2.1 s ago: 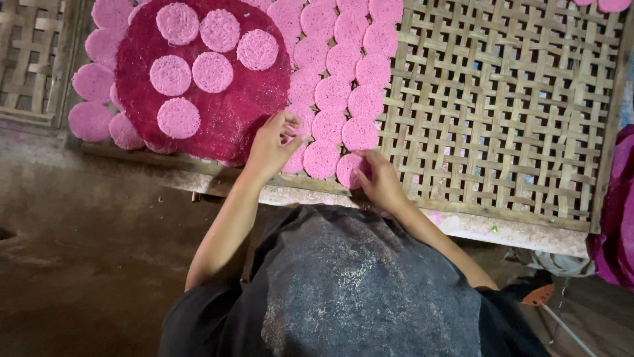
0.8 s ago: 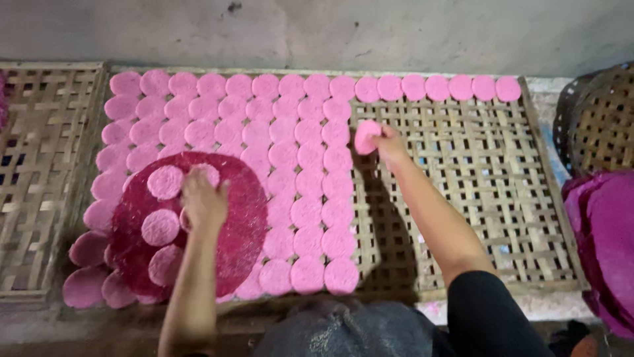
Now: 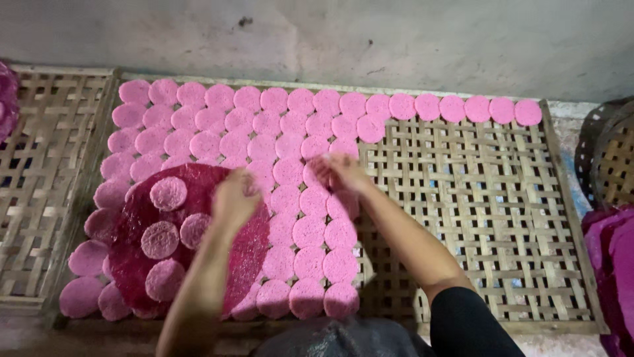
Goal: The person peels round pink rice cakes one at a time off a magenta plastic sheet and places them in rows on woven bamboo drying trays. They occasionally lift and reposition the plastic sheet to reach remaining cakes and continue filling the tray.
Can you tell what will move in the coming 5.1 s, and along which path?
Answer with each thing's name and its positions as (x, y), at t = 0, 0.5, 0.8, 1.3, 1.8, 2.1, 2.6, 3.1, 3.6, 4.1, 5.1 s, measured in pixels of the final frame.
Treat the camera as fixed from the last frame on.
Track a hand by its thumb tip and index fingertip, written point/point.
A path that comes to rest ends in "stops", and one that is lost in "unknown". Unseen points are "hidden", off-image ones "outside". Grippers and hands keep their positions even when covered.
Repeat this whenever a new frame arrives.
dark red round plastic sheet: (188, 241) (192, 241) (192, 241) (192, 241) (192, 241) (192, 241) (192, 241) (192, 241) (192, 241) (192, 241) (204, 245)
round pink rice cake: (312, 166) (368, 152) stops
round pink rice cake: (168, 193) (171, 191) (170, 193) (323, 193) (371, 176) stops
round pink rice cake: (198, 231) (198, 231) (198, 231) (198, 231) (202, 229) (203, 229) (373, 204) stops
round pink rice cake: (160, 240) (160, 240) (160, 240) (160, 240) (160, 240) (160, 240) (167, 236) (168, 234) (331, 233) (372, 230) (372, 236)
round pink rice cake: (165, 281) (165, 281) (165, 281) (165, 281) (165, 281) (165, 281) (165, 281) (165, 281) (165, 281) (175, 275) (252, 304)
left hand: (259, 191)/(254, 175) (182, 183)/(150, 173) (166, 189)/(148, 177) (310, 218)/(302, 185) (204, 218)/(195, 205) (220, 226)/(208, 219) (179, 235)/(144, 227) (169, 230)/(151, 224) (278, 268)/(265, 241) (174, 267)/(150, 257) (253, 327)/(233, 299)
right hand: (325, 156)/(333, 156) (380, 142)/(375, 134) (374, 147)/(378, 135) (333, 183)/(325, 177) (372, 169)/(374, 157) (345, 188)/(347, 177) (372, 196)/(370, 186) (376, 201)/(390, 181) (340, 227)/(336, 217) (374, 226)/(381, 212) (265, 291)/(259, 280)

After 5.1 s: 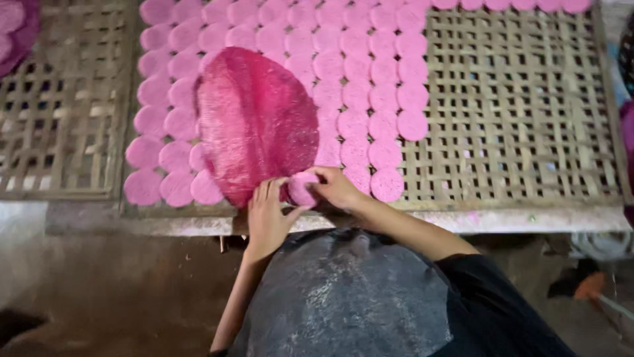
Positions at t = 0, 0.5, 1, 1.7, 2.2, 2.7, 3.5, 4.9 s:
dark red round plastic sheet: (258, 127) (244, 138) (290, 136) outside hidden hidden hidden hidden
round pink rice cake: (303, 188) (411, 156) (416, 154) (416, 154) hidden hidden hidden hidden
left hand: (306, 207)/(285, 183) (284, 203)/(275, 178) (331, 175)/(337, 163) (462, 200)/(464, 179) (397, 193)/(392, 177) (227, 278)/(212, 265) (9, 322)/outside outside
right hand: (309, 186)/(301, 177) (415, 160)/(418, 146) (396, 156)/(381, 139) outside unknown

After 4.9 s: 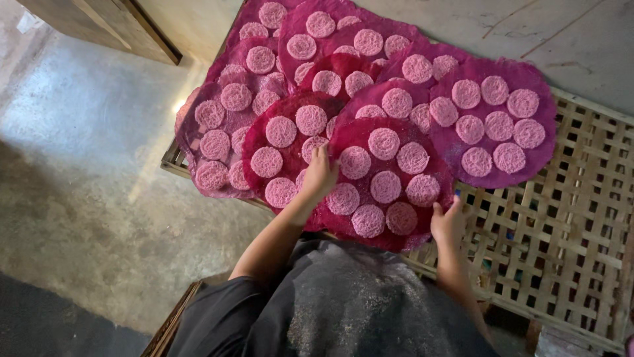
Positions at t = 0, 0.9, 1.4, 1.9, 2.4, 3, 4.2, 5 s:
dark red round plastic sheet: (384, 184) (491, 144) (505, 122) (508, 104) (406, 150) (418, 163) (601, 294) outside
purple round plastic sheet: (492, 122) (492, 122) hidden hidden hidden hidden (583, 289) outside
round pink rice cake: (401, 218) (500, 184) (512, 156) (511, 140) (411, 186) (385, 187) (560, 322) outside
round pink rice cake: (369, 220) (427, 189) (449, 161) (440, 152) (365, 183) (342, 142) (431, 218) (597, 282)
round pink rice cake: (412, 158) (537, 108) (546, 97) (559, 74) (450, 129) (481, 183) outside outside
round pink rice cake: (383, 143) (496, 92) (514, 81) (524, 55) (425, 106) (485, 153) outside outside
round pink rice cake: (354, 162) (458, 116) (478, 96) (483, 72) (387, 116) (454, 138) outside outside
round pink rice cake: (385, 186) (484, 146) (502, 124) (501, 108) (406, 150) (423, 166) (606, 291) outside
round pink rice cake: (423, 190) (531, 150) (537, 132) (552, 107) (440, 166) (416, 190) (598, 305) outside
round pink rice cake: (343, 198) (428, 160) (454, 130) (444, 116) (360, 148) (410, 137) (597, 274) outside
left hand: (337, 160)/(325, 142) (431, 109)/(432, 92) (462, 84)/(447, 83) (466, 63)/(465, 45) (368, 106)/(367, 89) (402, 117)/(398, 108) (545, 233)/(546, 210) outside
right hand: (435, 198)/(455, 192) (571, 157)/(564, 161) (537, 136)/(566, 135) (559, 125)/(565, 112) (437, 181)/(459, 179) (465, 196)/(484, 182) outside outside

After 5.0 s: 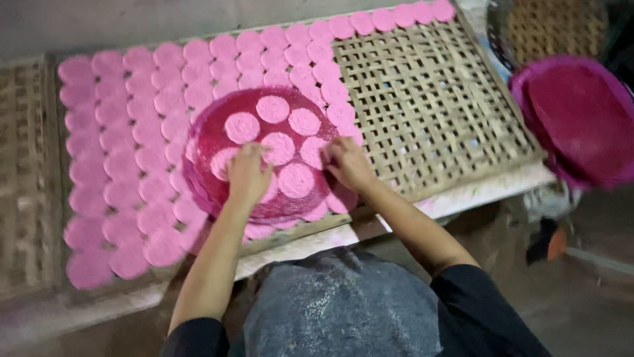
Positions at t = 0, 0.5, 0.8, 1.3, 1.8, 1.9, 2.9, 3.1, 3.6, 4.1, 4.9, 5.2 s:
dark red round plastic sheet: (266, 154) (266, 154) (266, 154) (266, 154) (266, 154) (266, 154) (266, 154) (266, 154) (265, 145) (273, 143) (289, 129) (316, 93)
round pink rice cake: (296, 180) (334, 108) (359, 198) stops
round pink rice cake: (262, 186) (262, 186) (279, 192) (282, 191) (363, 78) (350, 60) (343, 39) stops
round pink rice cake: (304, 122) (304, 122) (304, 122) (304, 122) (304, 122) (281, 88) (367, 43) (359, 36) (364, 34) stops
round pink rice cake: (272, 109) (272, 109) (272, 109) (272, 109) (272, 109) (272, 109) (247, 119) (242, 120) (269, 99) (382, 39) (387, 29) (387, 29)
round pink rice cake: (242, 127) (242, 127) (242, 127) (242, 127) (242, 127) (242, 127) (242, 127) (242, 127) (242, 127) (251, 118) (271, 89) (335, 56)
round pink rice cake: (277, 149) (277, 149) (277, 149) (277, 149) (277, 149) (277, 149) (277, 149) (277, 149) (277, 149) (277, 149) (285, 131) (330, 99)
round pink rice cake: (315, 152) (315, 152) (315, 152) (315, 152) (315, 152) (315, 152) (315, 152) (315, 152) (315, 152) (315, 152) (325, 90) (355, 90)
round pink rice cake: (227, 164) (227, 164) (227, 164) (227, 164) (227, 164) (227, 164) (227, 164) (227, 164) (227, 164) (248, 154) (273, 143) (290, 146)
left hand: (269, 162)/(265, 146) (280, 183)/(268, 174) (283, 182)/(273, 173) (302, 179)/(294, 175) (274, 115)/(251, 105) (264, 114)/(241, 103) (257, 104)/(240, 97) (224, 132)/(205, 126) (260, 113)/(268, 125) (253, 134)/(232, 129) (253, 116)/(245, 109) (303, 65)/(290, 58)
right hand: (329, 163)/(327, 143) (340, 99)/(334, 99) (363, 179)/(359, 185) (361, 184)/(359, 171) (364, 53)/(356, 55) (347, 41)/(340, 36) (357, 47)/(352, 42) (353, 37)/(351, 27) (318, 78)/(312, 86) (378, 45)/(374, 41) (320, 86)/(310, 80) (338, 65)/(332, 60)

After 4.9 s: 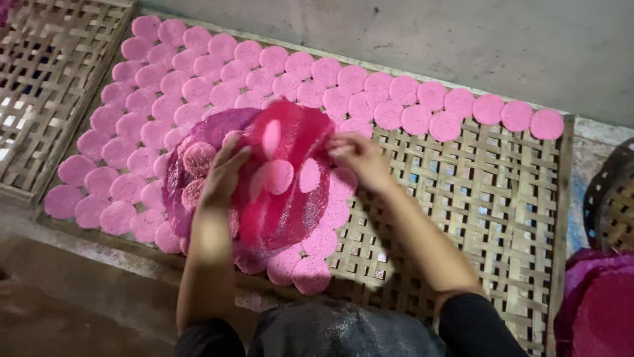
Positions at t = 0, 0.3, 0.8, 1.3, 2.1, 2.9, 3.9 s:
dark red round plastic sheet: (284, 177) (309, 166) (348, 186) (347, 198) (347, 198) (373, 207) (394, 202)
round pink rice cake: (270, 138) (351, 137) (484, 137) (472, 132) stops
round pink rice cake: (278, 177) (316, 183) (357, 195) (354, 192) (487, 175) (499, 136) (499, 136)
round pink rice cake: (309, 175) (345, 184) (406, 201) (393, 203) (363, 203) (388, 209) (525, 144)
round pink rice cake: (259, 183) (278, 191) (306, 201) (308, 205) (308, 205) (308, 205) (354, 211)
left hand: (247, 152)/(251, 138) (293, 142)/(299, 121) (278, 172)/(281, 163) (368, 194)/(372, 180) (362, 200)/(364, 186) (390, 211)/(380, 201) (343, 193)/(338, 182)
right hand: (342, 149)/(335, 138) (366, 141)/(364, 132) (495, 130)/(494, 122) (479, 130)/(492, 121) (495, 170)/(495, 163) (391, 204)/(383, 203) (509, 152)/(530, 140)

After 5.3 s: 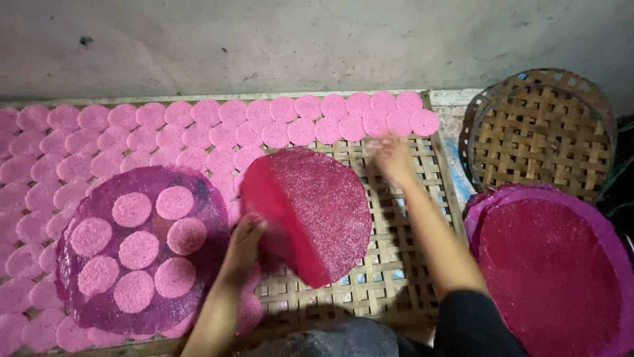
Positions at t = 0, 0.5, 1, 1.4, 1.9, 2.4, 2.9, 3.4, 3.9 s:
dark red round plastic sheet: (306, 215) (386, 235) (495, 262) stops
round pink rice cake: (174, 202) (174, 202) (177, 199) (273, 175) (274, 155) stops
round pink rice cake: (132, 209) (132, 209) (132, 209) (132, 209) (138, 208) (266, 191) (274, 182) stops
round pink rice cake: (186, 235) (186, 235) (186, 235) (186, 235) (186, 235) (186, 235) (192, 233) (272, 215) (272, 209)
round pink rice cake: (139, 250) (139, 250) (139, 250) (139, 250) (139, 250) (139, 250) (139, 250) (147, 244) (203, 247)
left hand: (263, 224)/(267, 218) (240, 219)/(240, 203) (183, 196)/(174, 191) (235, 203)/(226, 188) (138, 195)/(113, 191) (226, 217)/(209, 203) (201, 232)/(199, 231) (152, 239)/(136, 222) (212, 259)/(206, 250)

